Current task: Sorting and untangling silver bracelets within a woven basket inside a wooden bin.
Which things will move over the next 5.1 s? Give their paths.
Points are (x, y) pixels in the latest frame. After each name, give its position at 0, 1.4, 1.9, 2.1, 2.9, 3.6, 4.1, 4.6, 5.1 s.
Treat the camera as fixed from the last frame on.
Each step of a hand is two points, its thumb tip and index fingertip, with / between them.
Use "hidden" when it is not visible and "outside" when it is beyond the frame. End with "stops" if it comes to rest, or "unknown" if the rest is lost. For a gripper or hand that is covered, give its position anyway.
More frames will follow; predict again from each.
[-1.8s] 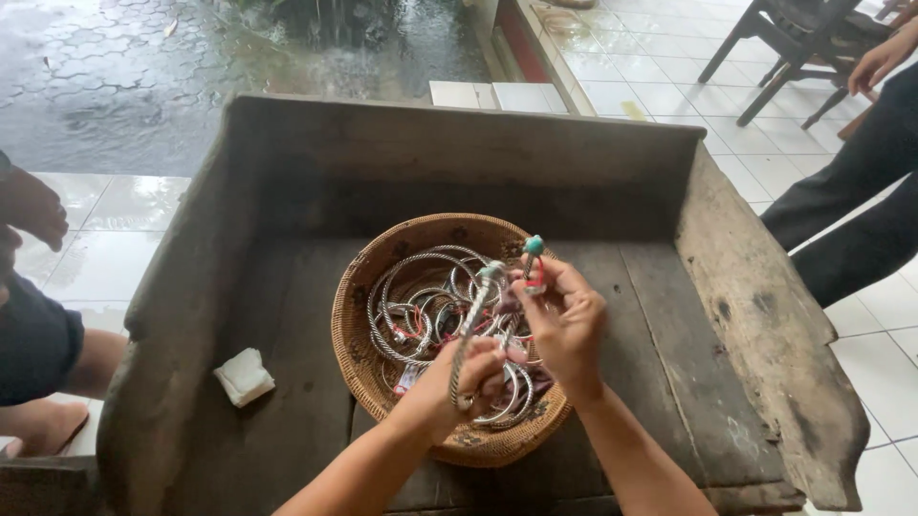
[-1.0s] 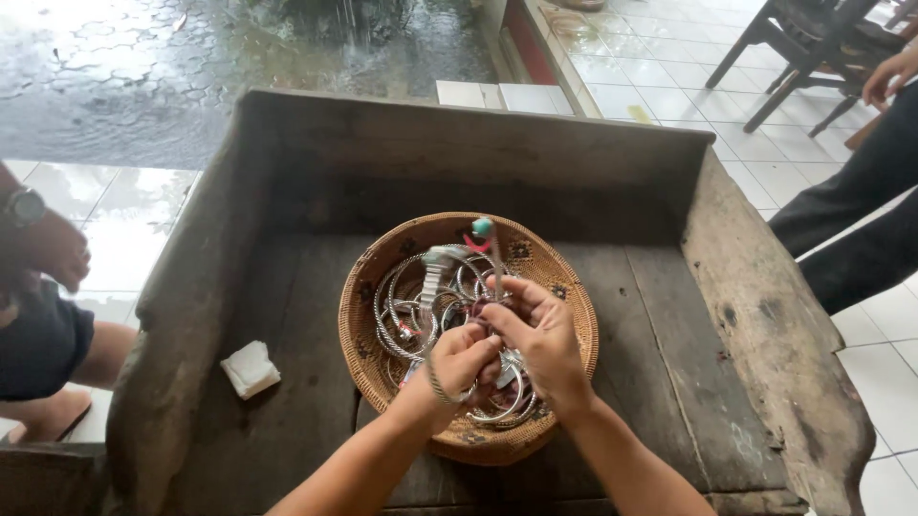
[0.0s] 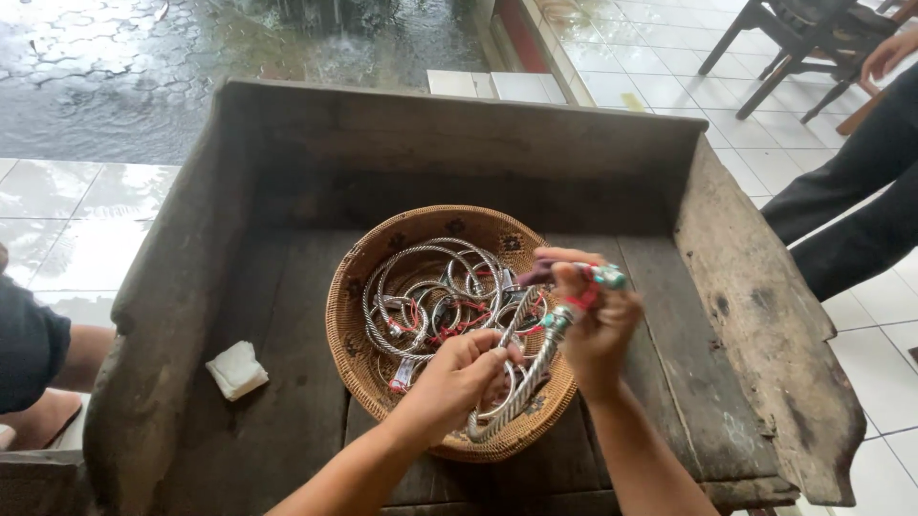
twisted silver open bangle with turquoise ends: (538, 351) (455, 323) (490, 314) (476, 312) (467, 284) (482, 314) (497, 312) (493, 308) (499, 321)
small purple polishing cloth: (538, 274) (488, 290) (460, 302) (518, 288) (548, 250) (519, 289) (499, 283) (520, 267) (524, 283)
left hand: (513, 348)/(524, 363) (510, 359)/(518, 373) (473, 320)/(492, 323) (416, 282)/(440, 282) (431, 295)/(444, 293) (470, 323)/(478, 345) (475, 331)/(473, 363) (472, 341)/(471, 371) (477, 346)/(466, 378)
right hand: (564, 270)/(540, 265) (501, 278)/(493, 268) (472, 297)/(465, 281) (523, 275)/(511, 265) (569, 265)/(566, 238) (533, 301)/(512, 267) (508, 334)/(485, 290) (535, 306)/(517, 264) (542, 294)/(521, 264)

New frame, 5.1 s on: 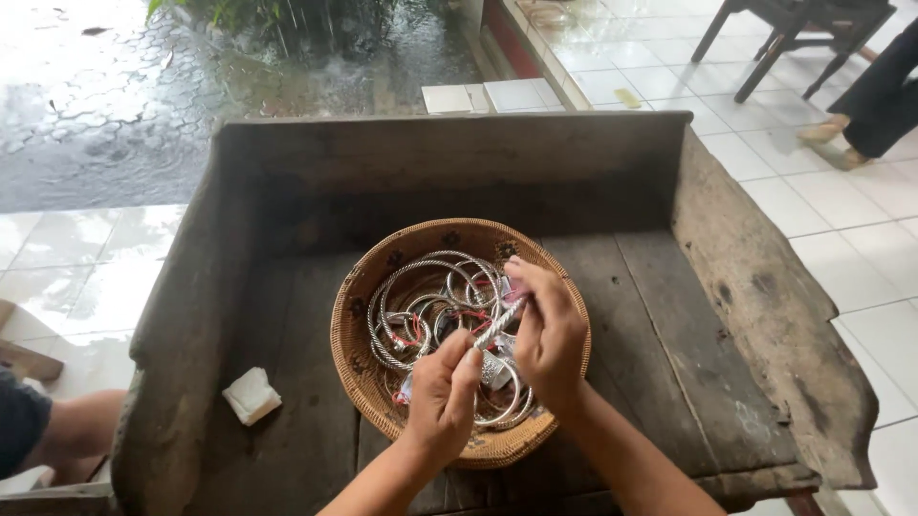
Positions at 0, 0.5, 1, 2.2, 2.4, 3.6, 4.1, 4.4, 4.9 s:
twisted silver open bangle with turquoise ends: (493, 327) (503, 323) (481, 296) (486, 319) (475, 334) (465, 332) (490, 333) (478, 334) (473, 341)
small purple polishing cloth: (515, 288) (523, 276) (471, 298) (521, 281) (522, 316) (486, 318) (513, 304) (488, 329) (487, 324)
left hand: (475, 353)/(466, 385) (475, 358)/(466, 387) (460, 335)/(484, 343) (447, 342)/(433, 375) (446, 334)/(465, 321) (468, 336)/(469, 355) (482, 349)/(483, 363) (476, 345)/(480, 354) (469, 343)/(470, 352)
right hand: (534, 297)/(511, 270) (526, 283)/(515, 264) (481, 351)/(463, 306) (524, 300)/(507, 265) (506, 329)/(493, 309) (493, 338)/(467, 308) (531, 294)/(502, 310) (507, 330)/(466, 311) (496, 338)/(472, 296)

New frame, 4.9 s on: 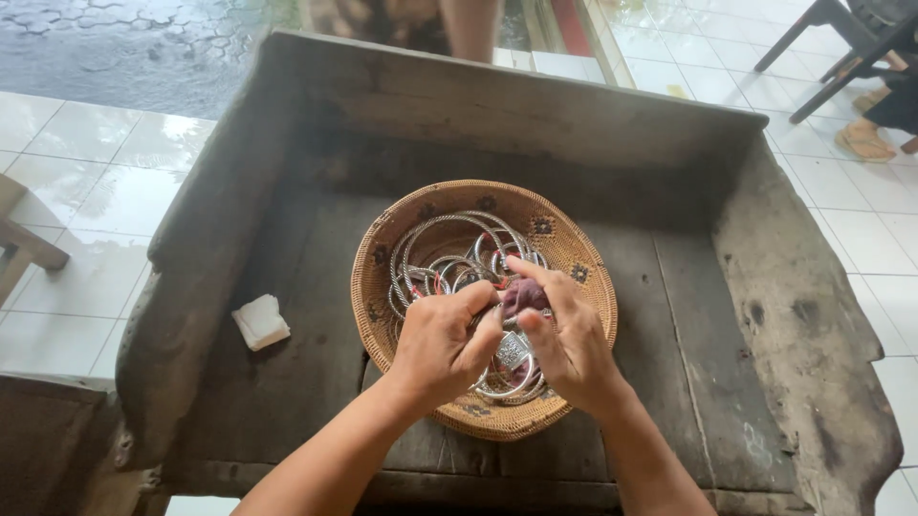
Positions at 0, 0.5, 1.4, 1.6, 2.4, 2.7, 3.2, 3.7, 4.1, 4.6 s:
small purple polishing cloth: (524, 297) (536, 304) (523, 301) (526, 304) (522, 304) (533, 298) (523, 306) (567, 280) (527, 301) (526, 302)
right hand: (534, 313)/(510, 265) (535, 305)/(508, 301) (525, 316)/(506, 273) (523, 314)/(516, 305) (515, 313)/(515, 299) (552, 281)/(524, 308) (518, 316)/(509, 303) (601, 260)/(551, 292) (538, 298)/(511, 308) (543, 296)/(514, 297)

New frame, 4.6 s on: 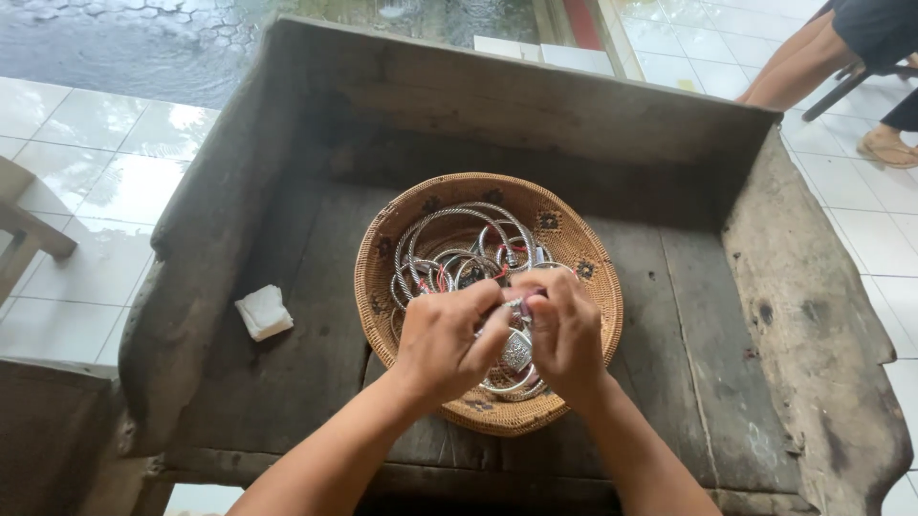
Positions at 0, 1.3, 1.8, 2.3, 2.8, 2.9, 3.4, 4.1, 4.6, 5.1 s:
twisted silver open bangle with turquoise ends: (516, 304) (516, 294) (523, 302) (527, 285) (526, 284) (530, 286) (537, 282) (504, 269) (517, 277) (517, 223)
small purple polishing cloth: (529, 301) (530, 299) (538, 302) (619, 284) (530, 297) (535, 296) (539, 296) (595, 254) (547, 253) (575, 288)
left hand: (509, 309)/(498, 325) (522, 324)/(516, 355) (558, 377)/(547, 365) (535, 333)/(525, 353) (544, 347)/(537, 353) (539, 342)/(539, 346) (544, 349)/(538, 359) (481, 296)/(482, 339) (493, 307)/(485, 344) (506, 287)/(513, 242)
right hand: (547, 295)/(517, 296) (540, 305)/(530, 266) (544, 300)/(534, 285) (639, 290)/(615, 288) (546, 303)/(544, 290) (551, 302)/(546, 289) (556, 297)/(550, 289) (619, 274)/(611, 245) (547, 277)/(547, 240) (574, 266)/(568, 272)

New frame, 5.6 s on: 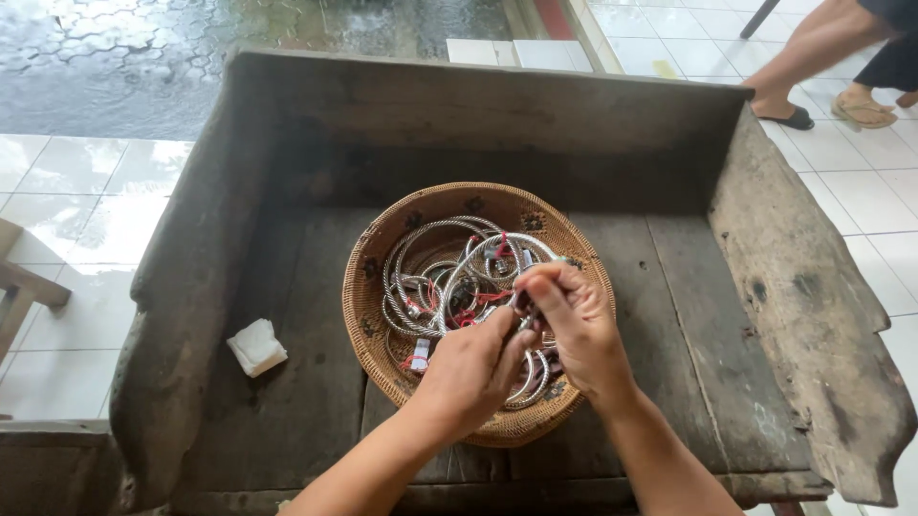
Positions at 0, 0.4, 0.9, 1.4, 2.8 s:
twisted silver open bangle with turquoise ends: (495, 280) (492, 282) (495, 283) (484, 282) (470, 271)
small purple polishing cloth: (524, 298) (529, 270) (516, 280) (513, 301) (512, 316)
left hand: (527, 339)/(520, 339) (510, 318)/(512, 326) (504, 323)/(503, 341) stops
right hand: (531, 283)/(521, 285) (544, 289)/(533, 280) (532, 303)/(519, 277) (530, 303)/(522, 280) (522, 307)/(522, 297)

